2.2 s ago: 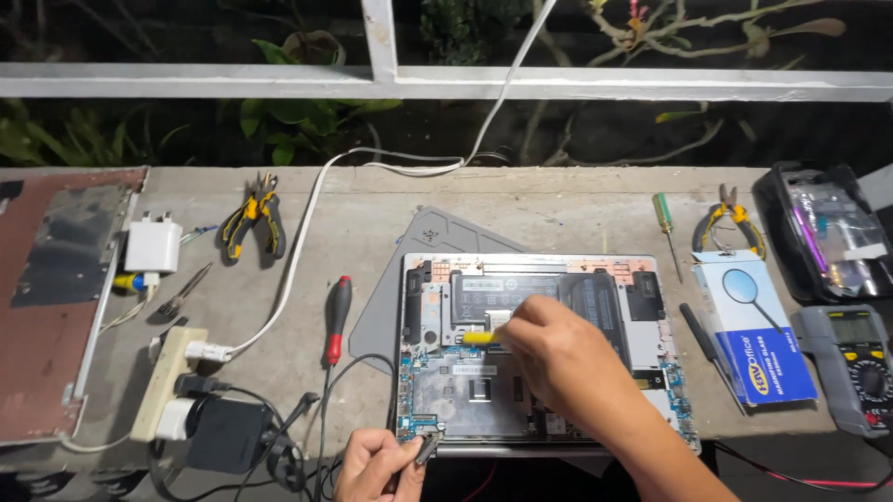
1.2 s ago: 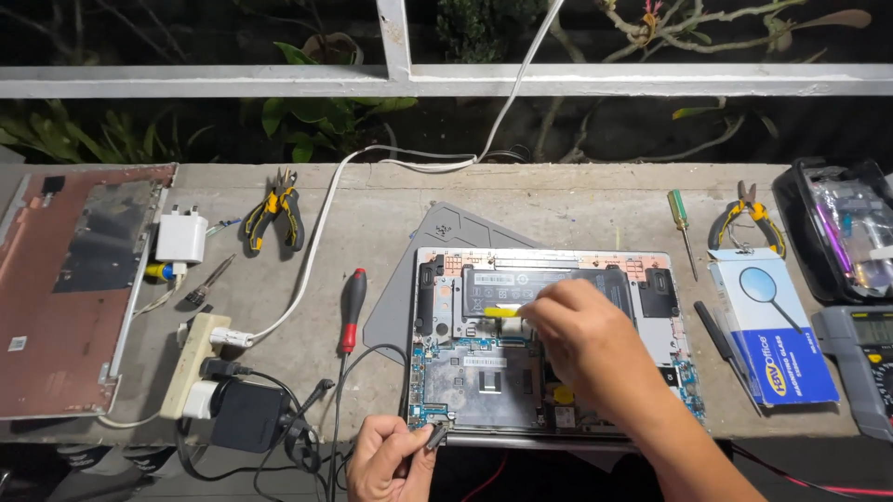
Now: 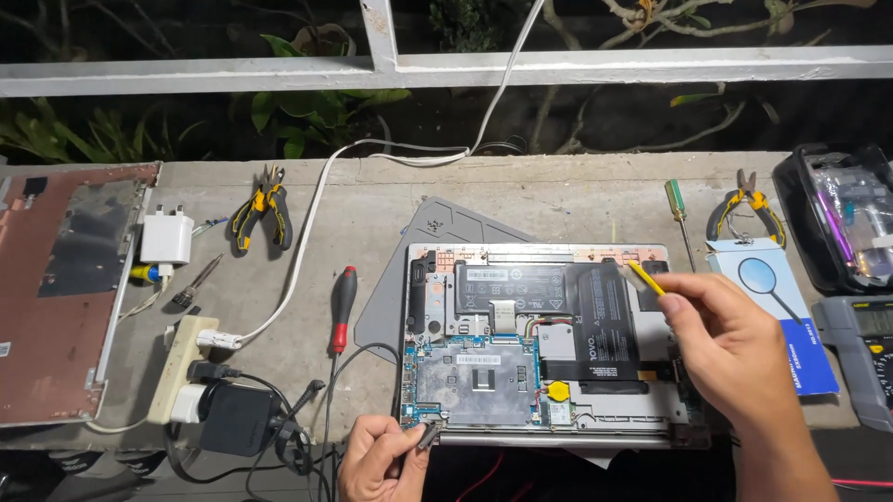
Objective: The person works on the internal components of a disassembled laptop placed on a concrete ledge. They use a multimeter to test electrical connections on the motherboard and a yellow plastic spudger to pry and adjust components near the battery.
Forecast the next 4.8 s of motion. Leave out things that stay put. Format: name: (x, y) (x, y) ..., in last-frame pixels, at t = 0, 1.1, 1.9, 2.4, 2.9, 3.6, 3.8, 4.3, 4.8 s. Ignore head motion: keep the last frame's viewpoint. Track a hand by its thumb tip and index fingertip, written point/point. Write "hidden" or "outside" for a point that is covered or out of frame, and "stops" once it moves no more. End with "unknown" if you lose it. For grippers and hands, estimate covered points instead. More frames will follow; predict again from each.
small yellow-handled brush: (650, 282) (673, 338) (645, 354) (662, 365) (646, 366) (681, 359) (696, 359) (720, 356) (754, 376)
left hand: (428, 438)/(426, 431) (422, 435)/(420, 432) (414, 414)/(419, 426) (486, 418)/(469, 384) (525, 436)/(465, 402) (523, 429)/(464, 393) stops
right hand: (669, 298)/(653, 282) (677, 346)/(672, 328) (640, 355)/(625, 341) (659, 369)/(642, 350) (653, 371)/(645, 353) (698, 367)/(691, 349) (714, 371)/(702, 351) (731, 373)/(721, 344) (746, 384)/(749, 360)

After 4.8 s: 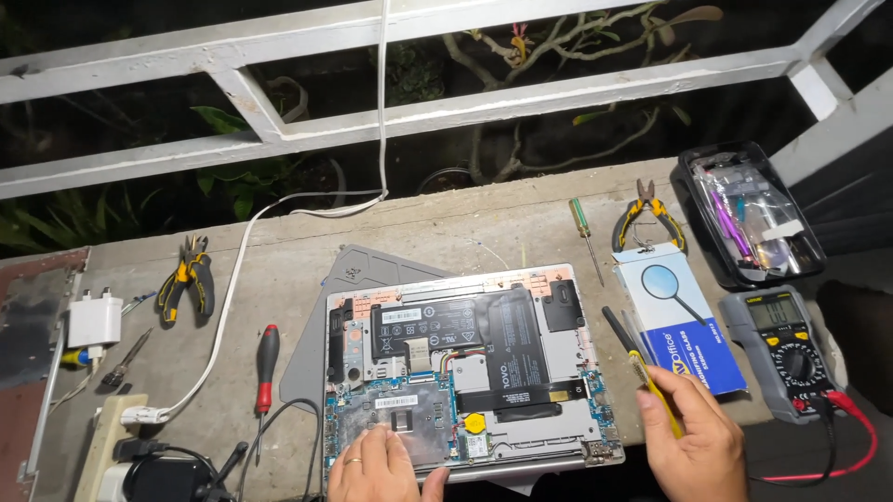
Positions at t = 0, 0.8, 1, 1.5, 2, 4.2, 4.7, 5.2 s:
left hand: (450, 465)/(391, 437) (445, 466)/(387, 438) (443, 467)/(386, 439) (403, 471)/(391, 438) (367, 468)/(388, 413) (350, 446)/(322, 405) stops
right hand: (646, 396)/(648, 372) (623, 391)/(606, 377) (620, 389)/(607, 375) (601, 399)/(607, 375) (580, 416)/(605, 377) unknown

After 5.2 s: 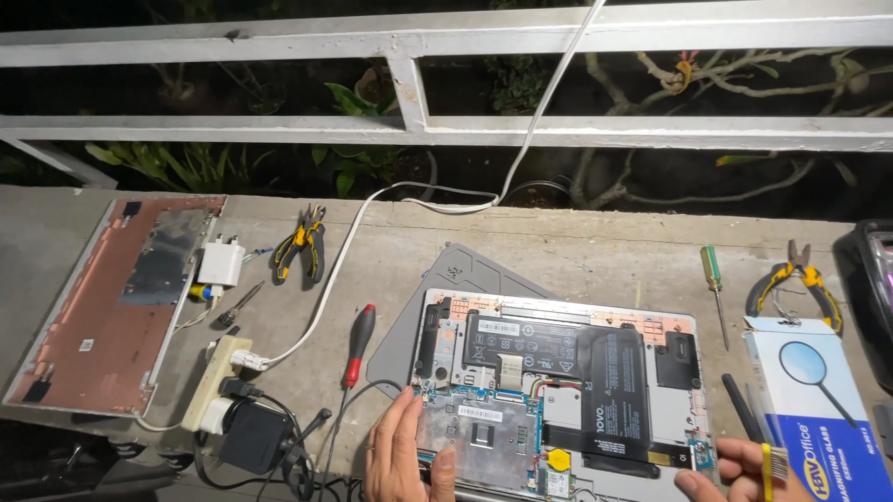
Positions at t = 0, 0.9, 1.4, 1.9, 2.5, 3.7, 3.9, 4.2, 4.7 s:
small yellow-handled brush: (770, 470) (756, 476) (692, 486) (702, 483) (717, 477) (735, 469) (731, 470) (725, 472) (724, 474)
left hand: (442, 445)/(418, 398) (445, 437)/(419, 399) (438, 447)/(406, 401) (449, 446)/(425, 399) outside/(458, 454) outside/(468, 468) outside/(465, 465) stops
right hand: (682, 478)/(718, 445) (702, 462)/(715, 443) outside/(677, 430) outside/(678, 438) (745, 500)/(685, 432) (713, 456)/(698, 434) unknown

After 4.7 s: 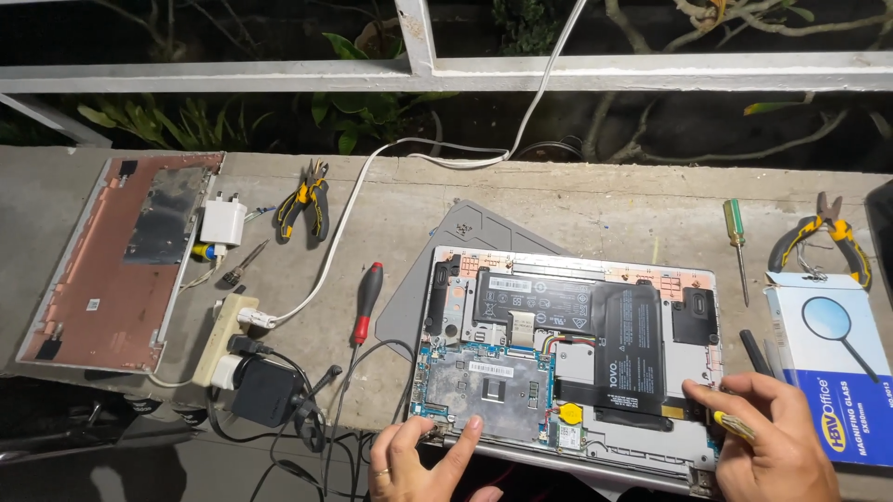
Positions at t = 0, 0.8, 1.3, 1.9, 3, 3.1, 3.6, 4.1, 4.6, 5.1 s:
small yellow-handled brush: (735, 427) (739, 427) (740, 427) (741, 424) (736, 424) (737, 422) (728, 426) (723, 426) stops
left hand: (503, 481)/(476, 418) (491, 485)/(478, 421) (492, 485)/(478, 421) (489, 483)/(478, 422) (484, 460)/(477, 421) (493, 449)/(483, 419) (497, 344)/(532, 307) (499, 323)/(528, 314) stops

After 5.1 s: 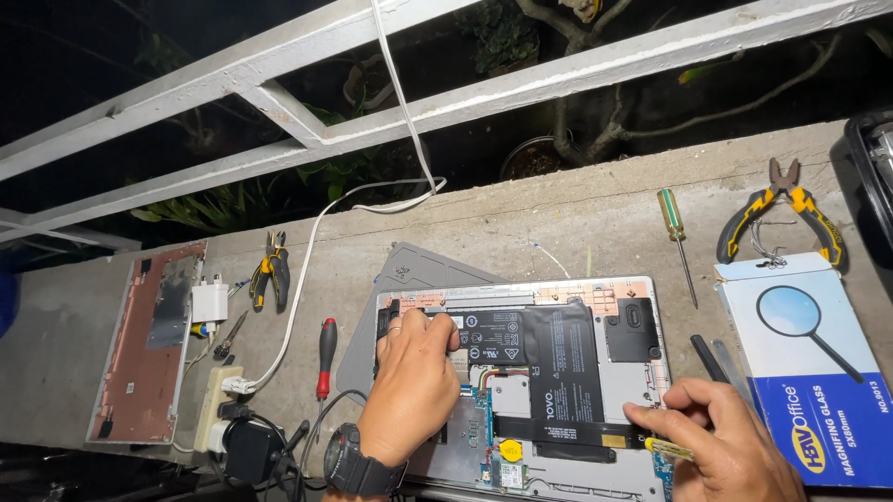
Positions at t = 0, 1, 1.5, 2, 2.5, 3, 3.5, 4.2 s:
small yellow-handled brush: (668, 449) (677, 447) (697, 417) (496, 367) (481, 370) (462, 384) (455, 385) (449, 376)
left hand: (425, 361)/(452, 352) (440, 380)/(439, 341) (461, 455)/(449, 421) (480, 436)/(471, 427) (486, 443)/(472, 424) (461, 441)/(454, 431) (441, 447)/(435, 430) (440, 448)/(424, 423)
right hand: (723, 459)/(637, 408) (701, 450)/(641, 411) (668, 388)/(649, 388) (475, 376)/(464, 354) (469, 384)/(453, 373) (453, 398)/(465, 395) (441, 398)/(459, 400) (447, 394)/(469, 396)

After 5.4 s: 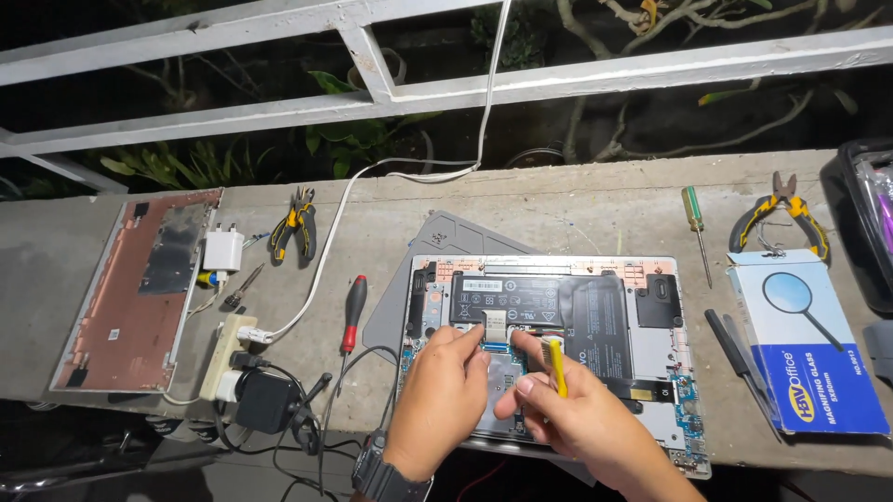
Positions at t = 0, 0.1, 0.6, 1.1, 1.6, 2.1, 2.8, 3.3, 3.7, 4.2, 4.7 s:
small yellow-handled brush: (557, 370) (555, 372) (559, 378) (570, 384) (588, 377) (580, 339) (537, 320) (512, 324) (512, 315) (502, 314) (500, 329)
flat ribbon cable: (495, 328) (495, 327) (495, 327) (495, 326) (495, 299) (498, 294) (497, 303) (497, 296) (495, 299) stops
left hand: (483, 354)/(484, 329) (482, 355)/(485, 328) (490, 359)/(489, 332) (486, 348)/(488, 324) (479, 333)/(492, 302) (482, 323)/(492, 294) (487, 308)/(490, 300) (488, 306)/(484, 307) (482, 305)/(483, 306) (483, 305)/(489, 306) (483, 305)/(490, 302)
right hand: (516, 382)/(513, 336) (512, 382)/(511, 335) (510, 379)/(503, 340) (523, 370)/(506, 331) (536, 366)/(526, 320) (597, 364)/(577, 330) (572, 344)/(549, 322) (569, 336)/(526, 319) (569, 340)/(524, 317) (538, 340)/(507, 324) (549, 345)/(516, 332)

